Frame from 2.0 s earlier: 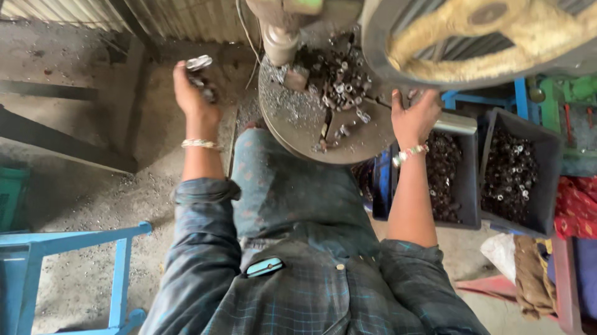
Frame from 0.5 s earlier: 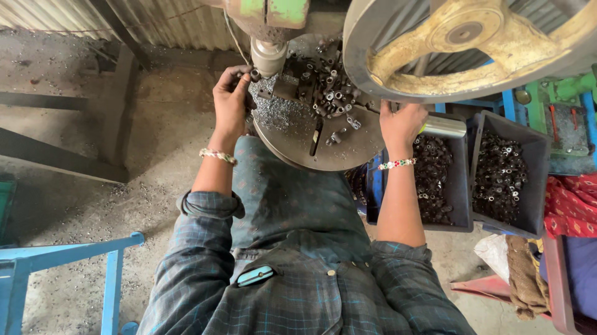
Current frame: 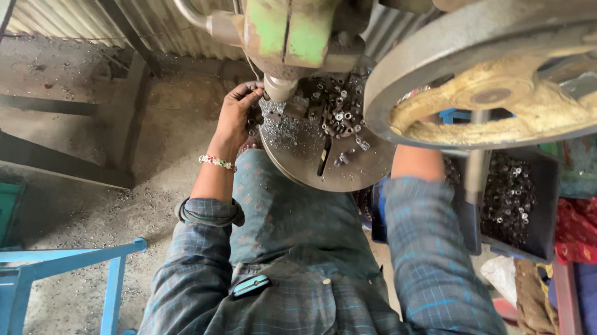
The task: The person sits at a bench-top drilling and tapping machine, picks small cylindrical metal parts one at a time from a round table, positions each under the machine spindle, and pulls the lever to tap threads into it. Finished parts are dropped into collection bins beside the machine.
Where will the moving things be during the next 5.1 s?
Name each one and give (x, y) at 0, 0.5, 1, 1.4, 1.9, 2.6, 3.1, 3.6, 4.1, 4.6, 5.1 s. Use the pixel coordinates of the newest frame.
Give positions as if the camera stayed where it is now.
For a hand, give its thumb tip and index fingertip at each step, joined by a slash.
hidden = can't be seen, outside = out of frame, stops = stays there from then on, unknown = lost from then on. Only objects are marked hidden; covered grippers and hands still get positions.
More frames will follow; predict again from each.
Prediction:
steel feed lever: (429, 94) (427, 99) (428, 91) hidden hidden (420, 106) (425, 106) (438, 77) (438, 84) (436, 24) (426, 118)
handful of small metal parts: (256, 102) (242, 93) (248, 95) (256, 105) (259, 105) (326, 143) (270, 136) (251, 102) (260, 103) (256, 105) (252, 94)
few small metal parts: (343, 158) (343, 158) (343, 158) (343, 158) (343, 158) (335, 148) hidden hidden hidden hidden hidden
left hand: (260, 90)/(263, 86) (238, 76)/(238, 85) (250, 74)/(248, 89) (259, 82)/(258, 92) (255, 78)/(253, 86) (338, 157)/(326, 147) (282, 133)/(281, 129) (261, 88)/(256, 81) (271, 85)/(271, 84) (264, 89)/(264, 90) (257, 86)/(255, 88)
right hand: (394, 51)/(426, 36) (387, 114)/(429, 97) (388, 120)/(429, 107) (387, 91)/(418, 79) (390, 70)/(427, 60) (394, 108)/(414, 109) (397, 108)/(416, 108) (402, 105)/(412, 109) (402, 106)/(411, 106) (405, 46)/(428, 35) (395, 124)/(428, 114)

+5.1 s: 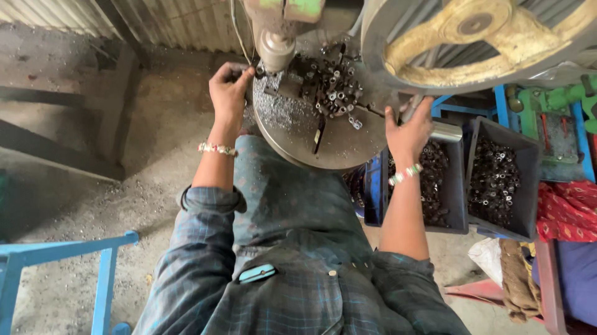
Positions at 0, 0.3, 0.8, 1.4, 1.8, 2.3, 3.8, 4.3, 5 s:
steel feed lever: (415, 100) (416, 93) (422, 58) (420, 60) (419, 71) hidden (397, 92) (373, 54) (390, 74)
handful of small metal parts: (246, 76) (243, 70) (241, 78) (241, 76) (246, 76) (252, 87) (223, 157) hidden hidden
left hand: (251, 69)/(248, 71) (243, 61)/(241, 64) (234, 54)/(237, 70) (240, 55)/(237, 75) (251, 61)/(245, 77) (257, 64)/(256, 76) (212, 135)/(220, 139) (436, 198)/(430, 181) (333, 191)/(332, 186)
right hand: (385, 106)/(417, 96) (384, 108)/(421, 93) (382, 101)/(418, 84) (381, 102)/(410, 90) (382, 103)/(403, 99) (386, 39)/(415, 28) (372, 104)/(394, 103) (353, 102)/(380, 82) (364, 104)/(387, 95)

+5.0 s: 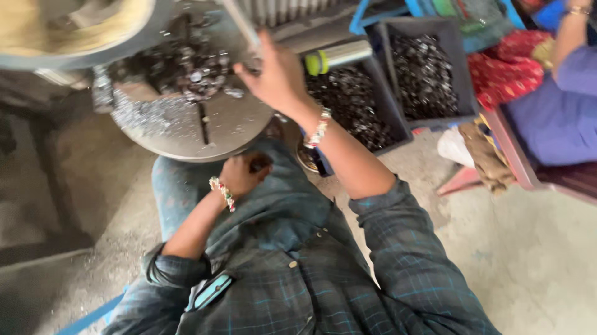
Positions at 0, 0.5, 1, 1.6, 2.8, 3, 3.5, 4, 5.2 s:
steel feed lever: (243, 24) (265, 29) (283, 34) (285, 28) outside outside outside hidden (280, 23)
handful of small metal parts: hidden (227, 86) (103, 125) (98, 93) (88, 101) (104, 101) (122, 99) (127, 103) (221, 109)
left hand: (268, 164)/(266, 160) (244, 102)/(248, 90) (115, 118)/(103, 113) (116, 91)/(105, 86) (69, 92)/(78, 96) (97, 89)/(104, 98) (110, 79)/(114, 90) (112, 82)/(116, 90) (236, 112)/(222, 107)
right hand: (237, 68)/(254, 47) (251, 61)/(269, 48) (261, 56)/(277, 41) (264, 57)/(281, 44) (262, 55)/(279, 24) (262, 57)/(285, 15) (264, 55)/(282, 39) outside (262, 53)/(288, 17)

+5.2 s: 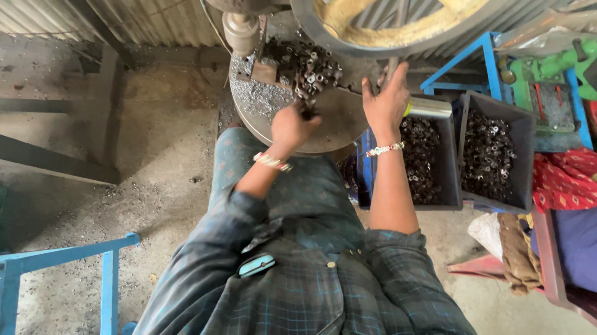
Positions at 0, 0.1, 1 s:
steel feed lever: (395, 61) (395, 61) (402, 37)
handful of small metal parts: (302, 112) (272, 114) (220, 62)
left hand: (314, 120)/(304, 110) (290, 118)/(282, 106) (238, 62)/(227, 54)
right hand: (365, 80)/(404, 60) (365, 80)/(404, 59) (366, 78)/(390, 71)

